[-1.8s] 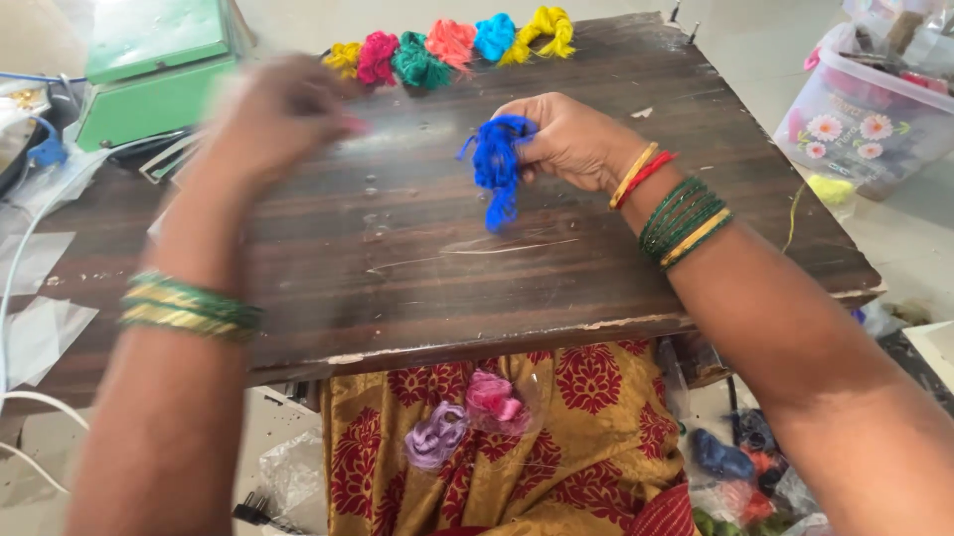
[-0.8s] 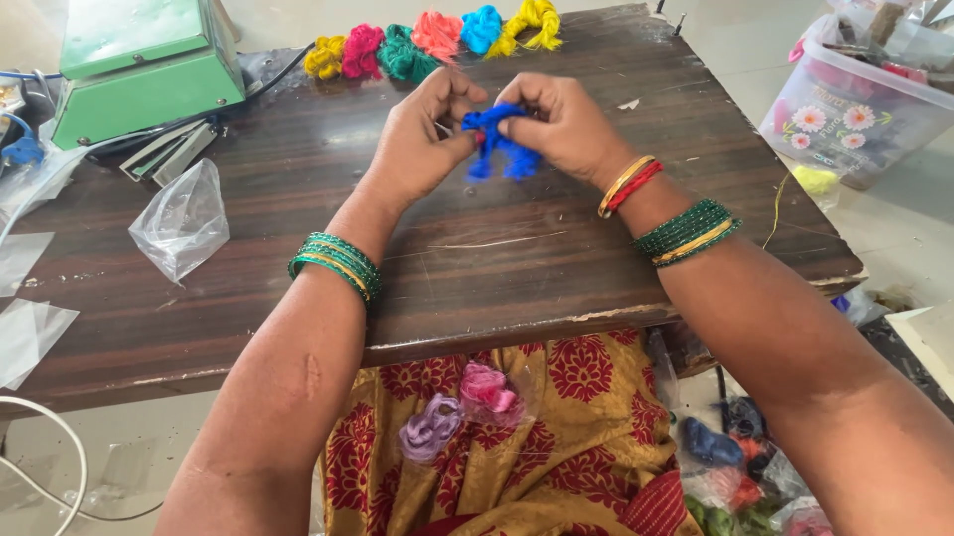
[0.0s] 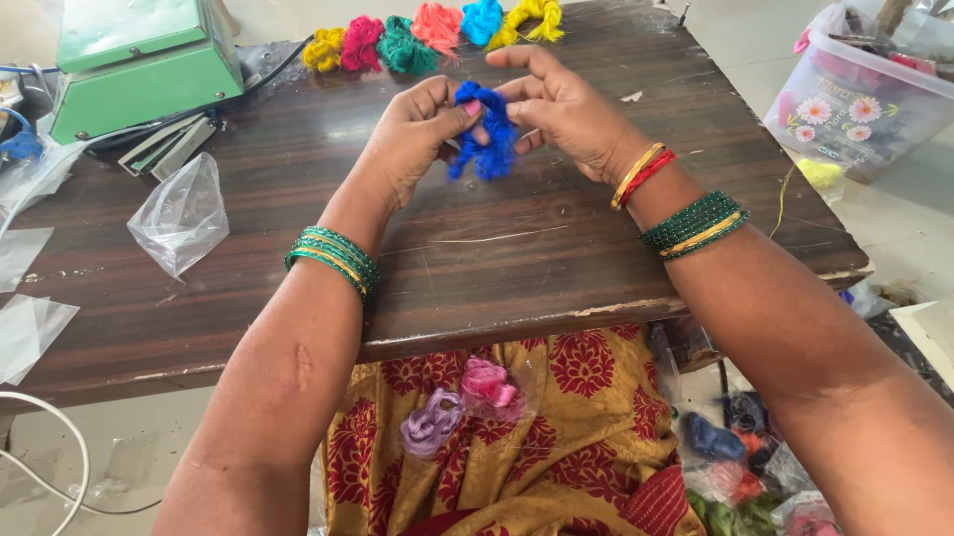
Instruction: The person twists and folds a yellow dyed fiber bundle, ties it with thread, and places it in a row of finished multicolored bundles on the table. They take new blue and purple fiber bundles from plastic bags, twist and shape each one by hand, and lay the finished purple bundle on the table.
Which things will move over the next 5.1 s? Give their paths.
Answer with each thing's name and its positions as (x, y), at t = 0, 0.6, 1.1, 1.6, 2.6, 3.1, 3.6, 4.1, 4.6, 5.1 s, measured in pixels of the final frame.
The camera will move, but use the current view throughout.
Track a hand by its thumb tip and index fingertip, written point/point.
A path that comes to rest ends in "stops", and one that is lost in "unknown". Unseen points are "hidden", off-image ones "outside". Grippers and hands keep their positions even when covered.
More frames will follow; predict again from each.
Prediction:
royal blue fiber bundle: (486, 128) (489, 125) (494, 122) (471, 149) (502, 106) (498, 123) (496, 105) (493, 134) (492, 142) (496, 151)
left hand: (477, 108)/(479, 106) (473, 119)/(445, 126) (472, 132)/(470, 130) (471, 109)/(471, 117) (469, 111)/(443, 109) (453, 132)/(444, 122) (428, 72)/(416, 94) (424, 136)/(398, 142) (458, 147)/(452, 107) (479, 148)/(477, 142)
right hand: (508, 111)/(489, 81) (520, 113)/(509, 102) (523, 119)/(518, 100) (523, 98)/(515, 64) (556, 66)/(555, 54) (540, 105)/(536, 97) (551, 111)/(549, 121) (570, 122)/(566, 123) (521, 127)/(499, 108) (502, 146)/(491, 142)

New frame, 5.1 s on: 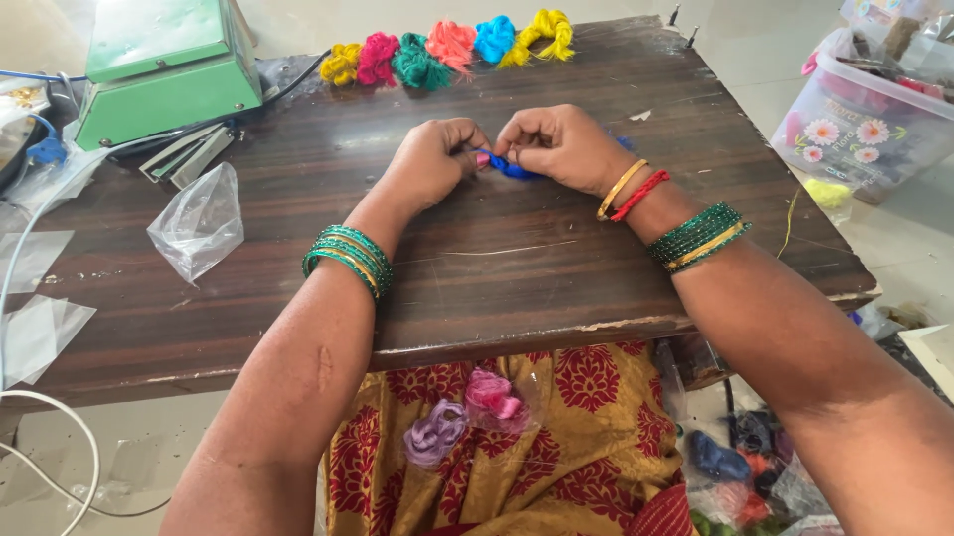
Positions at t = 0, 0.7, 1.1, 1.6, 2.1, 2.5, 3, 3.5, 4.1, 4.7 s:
royal blue fiber bundle: (504, 164) (496, 150) (497, 150) (499, 156) (502, 165) (503, 165) (496, 163) (493, 157) (505, 151) (465, 134)
left hand: (487, 161)/(485, 155) (486, 136)/(492, 138) (486, 137)/(477, 122) (487, 149)/(480, 141) (484, 137)/(490, 136) (493, 141)/(493, 142) (487, 141)/(485, 142) (484, 134)/(483, 135) (492, 135)/(481, 131) (397, 77)/(402, 75)
right hand: (510, 159)/(499, 155) (510, 143)/(502, 132) (508, 137)/(511, 127) (506, 142)/(506, 129) (514, 128)/(512, 127) (515, 134)/(508, 131) (518, 142)/(506, 137) (506, 145)/(504, 131) (523, 120)/(521, 112) (529, 144)/(514, 153)

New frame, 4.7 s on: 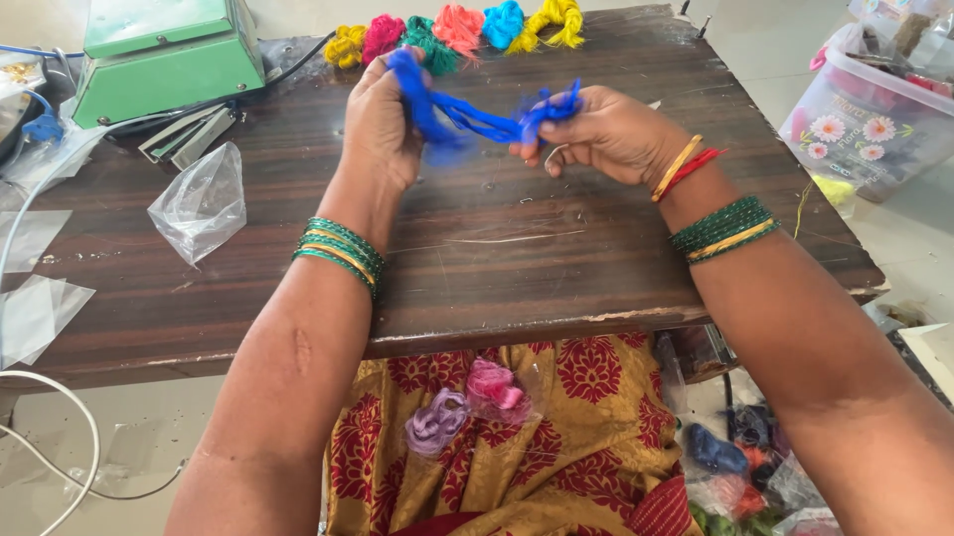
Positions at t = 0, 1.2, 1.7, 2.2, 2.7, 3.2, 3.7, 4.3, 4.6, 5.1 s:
royal blue fiber bundle: (477, 119) (524, 133) (532, 118) (523, 133) (570, 114) (525, 125) (582, 144) (574, 151) (556, 156) (576, 118)
left hand: (408, 57)/(413, 55) (535, 169)/(557, 72) (477, 103)/(475, 97) (501, 110)/(486, 108) (480, 131)/(465, 118) (501, 125)/(487, 125) (496, 134)/(483, 132) (490, 137)/(477, 137) (501, 141)/(490, 141) (485, 128)/(475, 129)
right hand: (543, 131)/(528, 139) (509, 145)/(506, 86) (567, 145)/(538, 125) (555, 114)/(571, 26) (718, 87)/(706, 65) (541, 130)/(508, 88) (667, 70)/(682, 5) (746, 94)/(723, 78) (566, 111)/(555, 39) (669, 101)/(652, 87)

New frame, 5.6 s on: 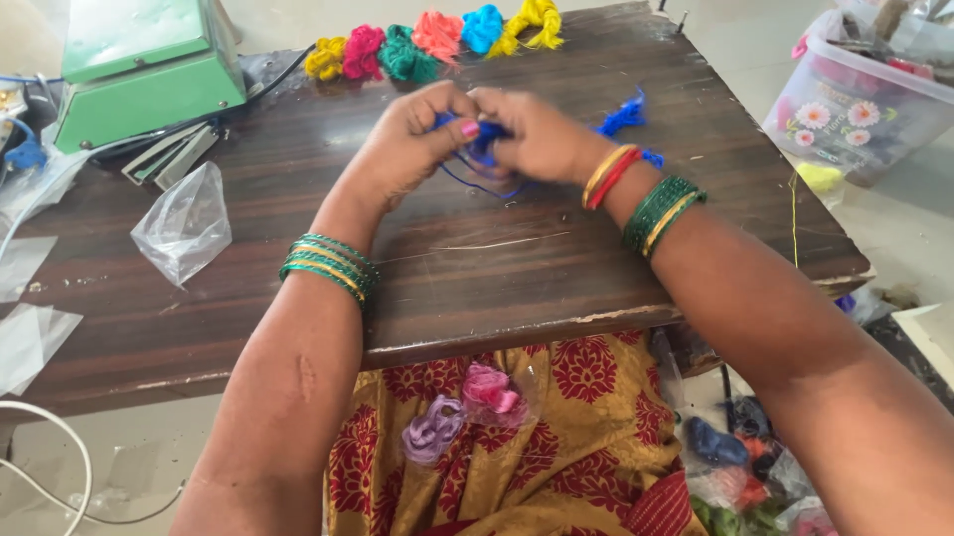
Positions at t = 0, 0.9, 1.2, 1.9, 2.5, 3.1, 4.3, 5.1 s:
royal blue fiber bundle: (486, 141) (516, 114) (558, 143) (527, 106) (524, 161) (482, 160) (531, 134) (569, 106)
left hand: (475, 126)/(466, 128) (447, 108)/(436, 113) (464, 145)/(455, 145) (430, 123)/(420, 124) (423, 157)/(415, 158) (468, 133)/(456, 138) (472, 138)/(470, 106) (460, 135)/(448, 149)
right hand: (486, 154)/(465, 112) (539, 135)/(513, 114) (653, 96)/(644, 72) (640, 100)/(614, 95) (641, 102)/(624, 108) (480, 174)/(452, 124) (522, 102)/(511, 111) (574, 46)/(567, 56)

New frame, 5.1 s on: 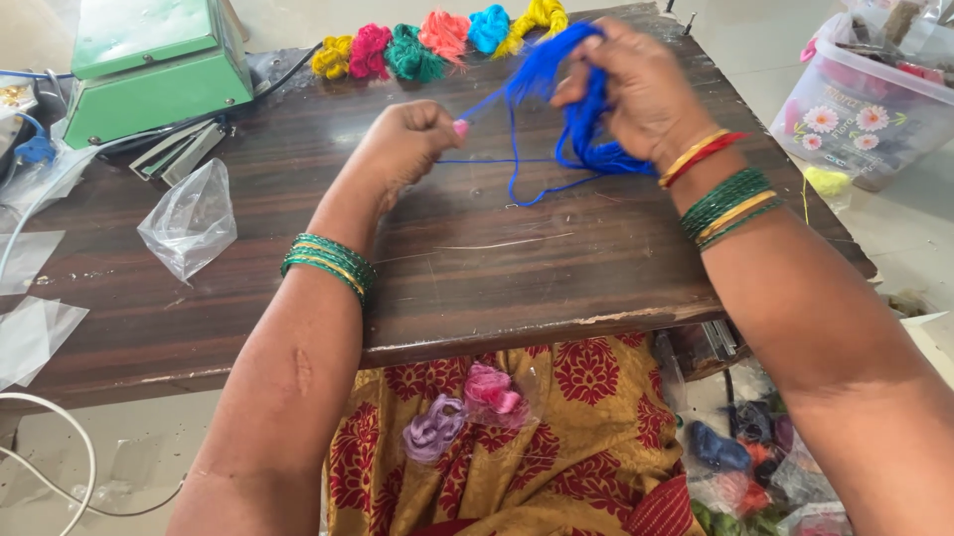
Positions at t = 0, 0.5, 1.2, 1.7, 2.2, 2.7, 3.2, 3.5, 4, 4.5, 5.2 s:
royal blue fiber bundle: (578, 104) (612, 108) (555, 143) (487, 94) (510, 147) (549, 134) (597, 81) (676, 79) (643, 126) (642, 100) (575, 132)
left hand: (468, 132)/(456, 146) (341, 124)/(332, 123) (477, 116)/(479, 126) (319, 22)/(336, 50) (444, 102)/(448, 123) (453, 137)/(440, 122) (279, 52)/(315, 82) (197, 49)/(237, 79) (69, 86)/(82, 48) (47, 242)/(76, 212) (328, 192)/(328, 171)
right hand: (585, 43)/(578, 53) (668, 6)/(666, 26) (554, 110)/(542, 108) (665, 83)/(658, 104) (572, 105)/(580, 16) (553, 112)/(530, 109) (671, 26)/(655, 17) (732, 19)/(732, 15) (662, 106)/(649, 110) (674, 45)/(665, 44) (573, 76)/(569, 71)

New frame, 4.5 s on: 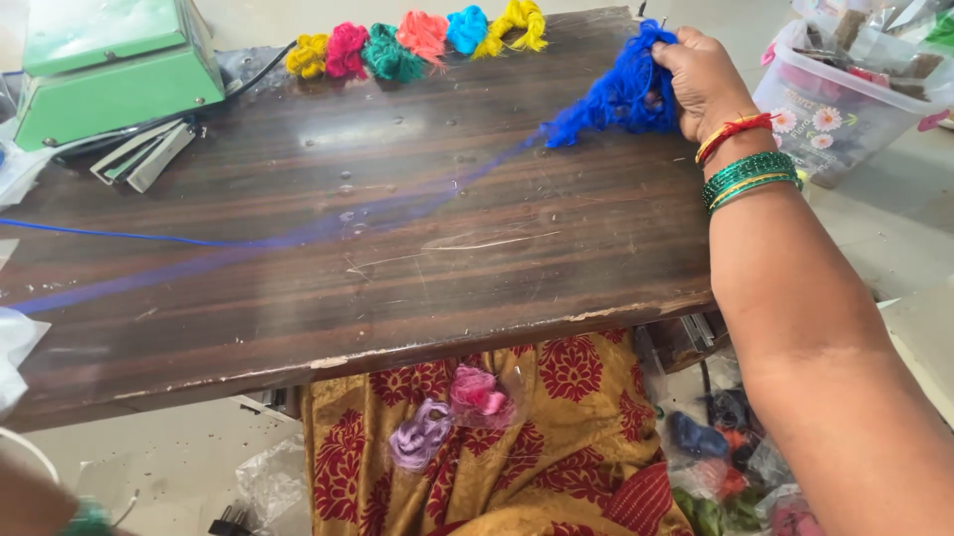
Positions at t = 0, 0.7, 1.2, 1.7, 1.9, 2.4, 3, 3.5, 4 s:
royal blue fiber bundle: (626, 97) (560, 128) (523, 168) (511, 136) (499, 123) (548, 158) (556, 126) (535, 96) (594, 104)
left hand: (9, 238)/(41, 205) (315, 185)/(314, 164) (547, 169)/(493, 38) (432, 79)/(429, 93) (407, 106)/(393, 113) (416, 183)/(406, 163) (435, 215)/(427, 210) (518, 158)/(496, 82) (460, 125)/(464, 142)
right hand: (652, 45)/(644, 43) (560, 71)/(556, 66) (491, 135)/(482, 130) (545, 127)/(532, 113) (547, 90)/(535, 81) (606, 91)/(587, 51) (543, 50)/(537, 40) (531, 20)/(525, 15) outside

